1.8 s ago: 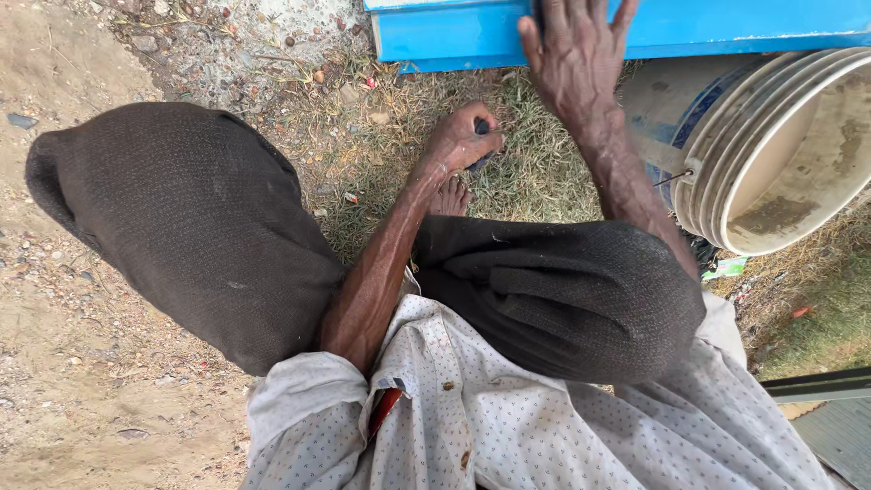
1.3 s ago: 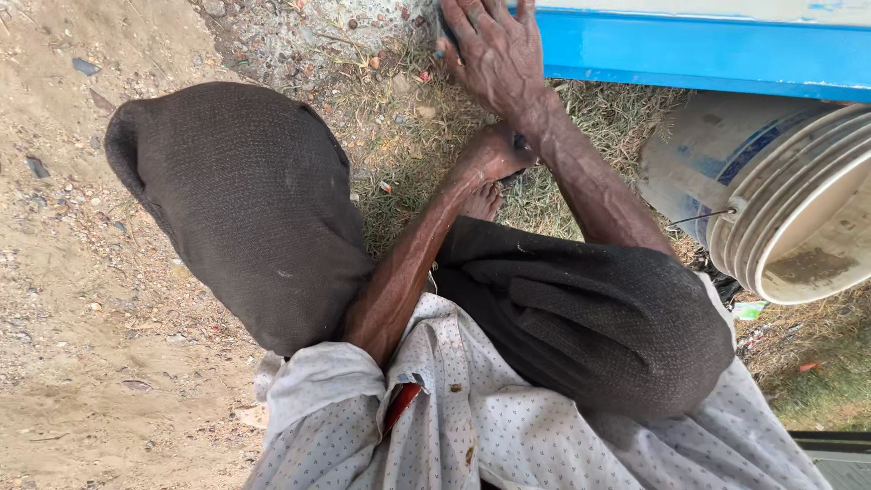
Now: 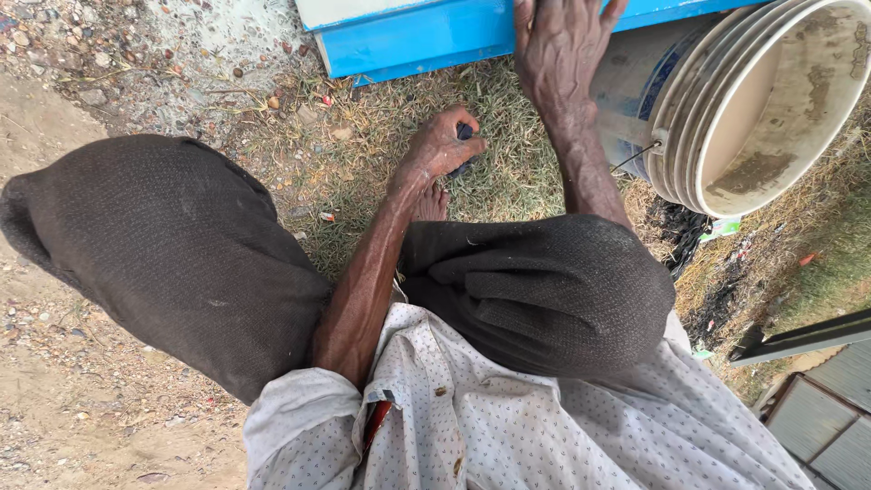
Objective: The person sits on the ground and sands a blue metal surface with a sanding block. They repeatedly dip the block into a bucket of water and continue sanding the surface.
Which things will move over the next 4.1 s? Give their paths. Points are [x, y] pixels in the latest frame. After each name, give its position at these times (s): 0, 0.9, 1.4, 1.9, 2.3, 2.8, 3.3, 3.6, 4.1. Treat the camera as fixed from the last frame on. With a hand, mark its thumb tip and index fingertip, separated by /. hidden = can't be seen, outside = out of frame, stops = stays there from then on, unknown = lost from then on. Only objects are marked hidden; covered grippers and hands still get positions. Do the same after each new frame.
black sanding block: hidden hidden outside [393, 25] [365, 19] [405, 19] [486, 5] [673, 77] [659, 137]
dark wet rag: [463, 142] [460, 142] [452, 135] [446, 132] [444, 125] [451, 142] [438, 141] [438, 136] [498, 147]
left hand: [481, 149]/[470, 135] [481, 147]/[470, 133] [470, 143]/[460, 132] [465, 142]/[455, 128] [461, 137]/[452, 124] [465, 148]/[456, 134] [456, 148]/[446, 135] [462, 134]/[449, 125] [524, 119]/[515, 113]

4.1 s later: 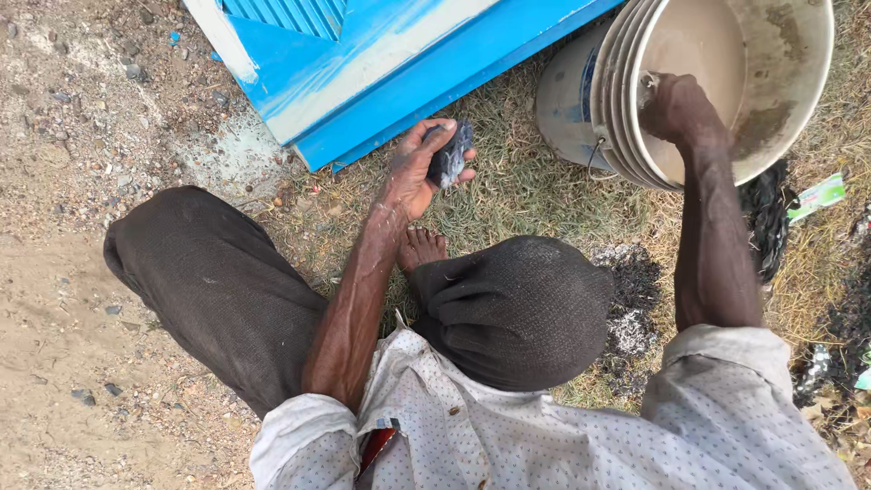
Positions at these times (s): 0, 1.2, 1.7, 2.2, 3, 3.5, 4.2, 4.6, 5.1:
black sanding block: [649, 90] [787, 107] [772, 100] [753, 107] [728, 84] [727, 77] [713, 82] [418, 63] [344, 105]
dark wet rag: [449, 152] hidden [434, 8] [359, 61] [270, 124] [403, 99] [327, 148] [314, 155] [322, 150]
right hand: [660, 93]/[655, 92] [796, 127]/[801, 113] [784, 122]/[793, 104] [758, 132]/[767, 113] [740, 118]/[780, 75] [745, 110]/[793, 74] [700, 120]/[724, 81] [431, 64]/[400, 21] [353, 121]/[326, 78]

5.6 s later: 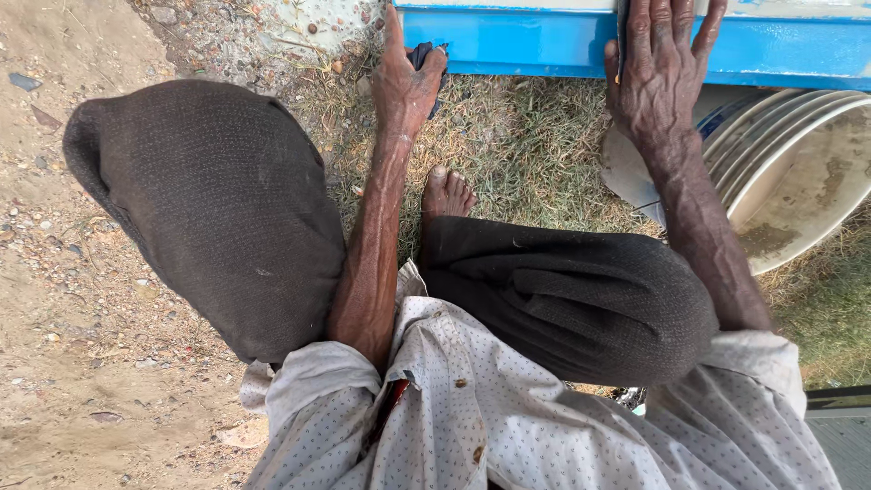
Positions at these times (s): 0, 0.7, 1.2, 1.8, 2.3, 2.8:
black sanding block: [622, 30] [572, 26] [424, 31] [425, 23] [400, 23] [563, 16]
dark wet rag: [423, 60] [410, 47] [400, 53] [402, 56] [402, 64] [409, 56]
left hand: [441, 48]/[387, 5] [423, 39]/[395, 5] [417, 38]/[387, 2] [414, 46]/[383, 21] [416, 48]/[390, 31] [421, 37]/[409, 23]
right hand: [581, 34]/outside [569, 34]/outside [438, 45]/outside [423, 39]/outside [443, 45]/outside [556, 9]/outside

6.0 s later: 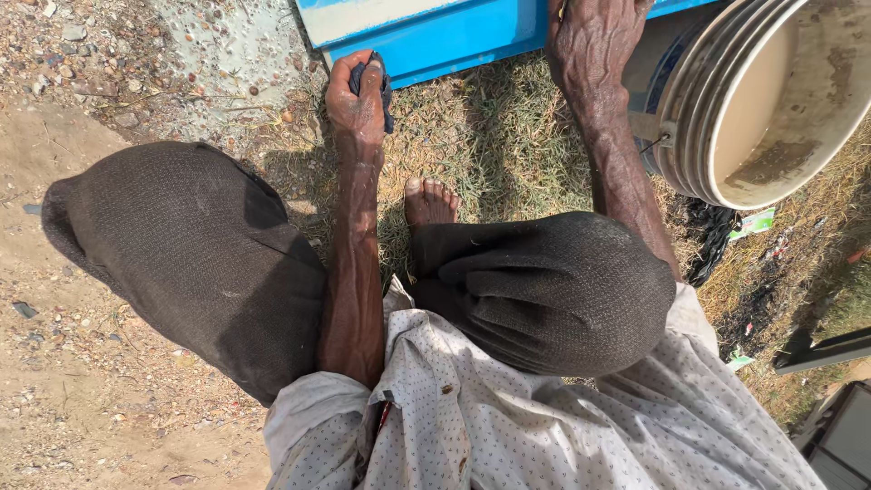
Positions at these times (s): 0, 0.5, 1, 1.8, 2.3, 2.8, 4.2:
black sanding block: hidden hidden [573, 5] [540, 15] [609, 4] hidden hidden
dark wet rag: [373, 84] [372, 89] [362, 84] [337, 82] [329, 90] [294, 79] [287, 79]
left hand: [376, 70]/[372, 59] [374, 72]/[374, 64] [365, 71]/[359, 56] [337, 67]/[327, 49] [322, 74]/[317, 60] [287, 70]/[278, 61] [284, 69]/[272, 58]

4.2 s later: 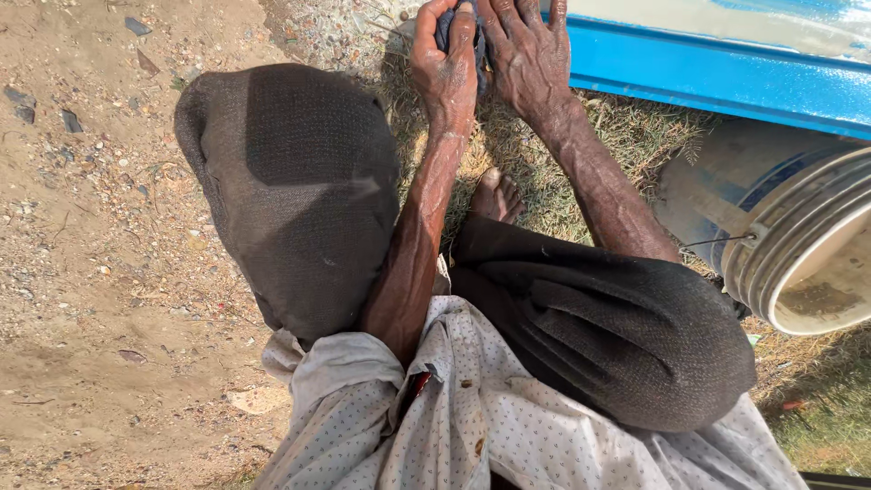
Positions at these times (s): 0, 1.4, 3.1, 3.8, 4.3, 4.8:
black sanding block: hidden [789, 286] [835, 346] [770, 291] [779, 292] [792, 278]
dark wet rag: [460, 35] [594, 88] hidden outside outside [496, 8]
left hand: [465, 24]/[456, 9] [607, 62]/[610, 39] [821, 127]/[859, 108] outside outside unknown
right hand: [498, 49]/outside [786, 291]/[799, 270] [824, 369]/[831, 360] [765, 330]/[757, 317] [771, 329]/[768, 316] [788, 315]/[781, 308]

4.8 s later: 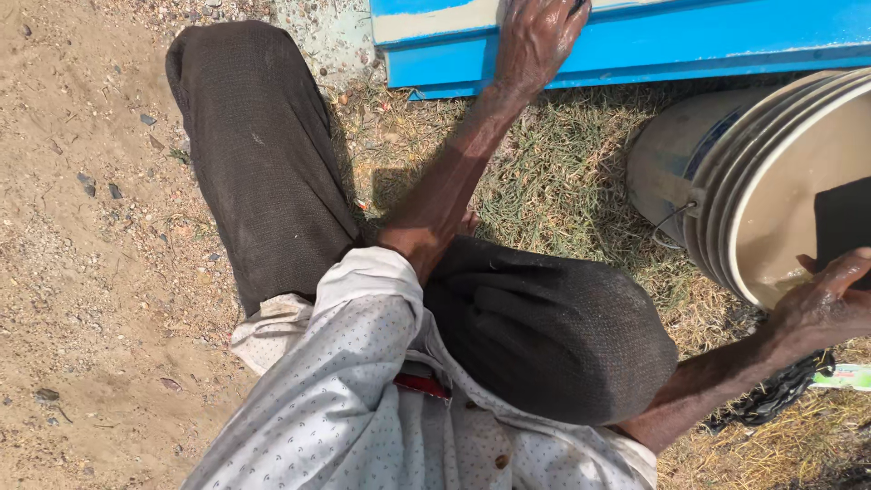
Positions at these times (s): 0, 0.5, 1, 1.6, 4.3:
black sanding block: [844, 225] [851, 219] [776, 157] [451, 68] outside
dark wet rag: [387, 39] [377, 67] [436, 88] [445, 151] [451, 9]
right hand: [849, 271]/[851, 267] outside [773, 192]/[809, 167] [485, 76]/[481, 63] outside

